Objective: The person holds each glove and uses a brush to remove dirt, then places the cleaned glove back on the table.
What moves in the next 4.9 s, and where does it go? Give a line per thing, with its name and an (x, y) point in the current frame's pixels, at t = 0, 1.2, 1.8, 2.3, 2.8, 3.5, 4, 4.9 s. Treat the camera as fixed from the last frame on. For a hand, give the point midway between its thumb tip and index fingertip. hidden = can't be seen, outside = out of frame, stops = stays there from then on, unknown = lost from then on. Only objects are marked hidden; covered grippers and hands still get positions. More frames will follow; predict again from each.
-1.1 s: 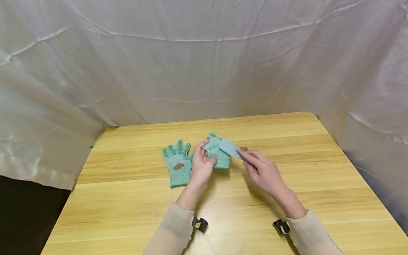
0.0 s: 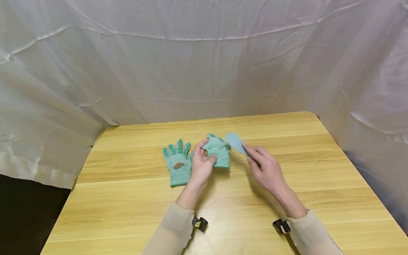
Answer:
light blue brush: (242, 149) (240, 149) (240, 151) (237, 152) (238, 152) (236, 152) stops

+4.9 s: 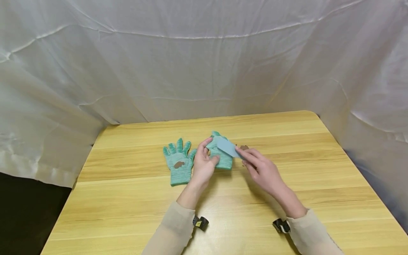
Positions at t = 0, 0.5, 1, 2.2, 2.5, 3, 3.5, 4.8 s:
light blue brush: (235, 152) (239, 149) (249, 143) (243, 144) (244, 144) (248, 142) (250, 141) (253, 139)
right hand: (241, 155) (245, 153) (254, 146) (246, 148) (247, 147) (251, 146) (253, 145) (256, 143)

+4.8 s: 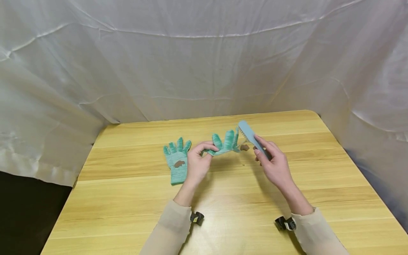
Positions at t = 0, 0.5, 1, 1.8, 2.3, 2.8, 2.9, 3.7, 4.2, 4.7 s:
green knit glove: (224, 145) (228, 148) (226, 149) (221, 156) (220, 155) (221, 149) (222, 146) (221, 145) (217, 148) (222, 156)
left hand: (217, 150) (216, 144) (216, 146) (212, 148) (210, 145) (211, 141) (213, 140) (216, 143) (209, 140) (211, 140)

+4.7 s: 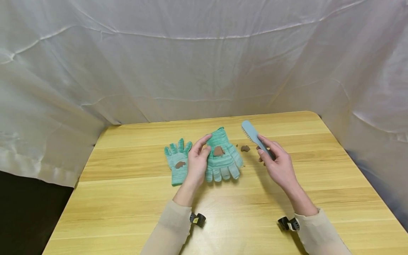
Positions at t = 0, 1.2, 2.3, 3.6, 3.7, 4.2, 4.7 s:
light blue brush: (256, 139) (236, 153) (242, 150) (238, 154) stops
left hand: (212, 140) (218, 146) stops
right hand: (259, 142) (242, 156) stops

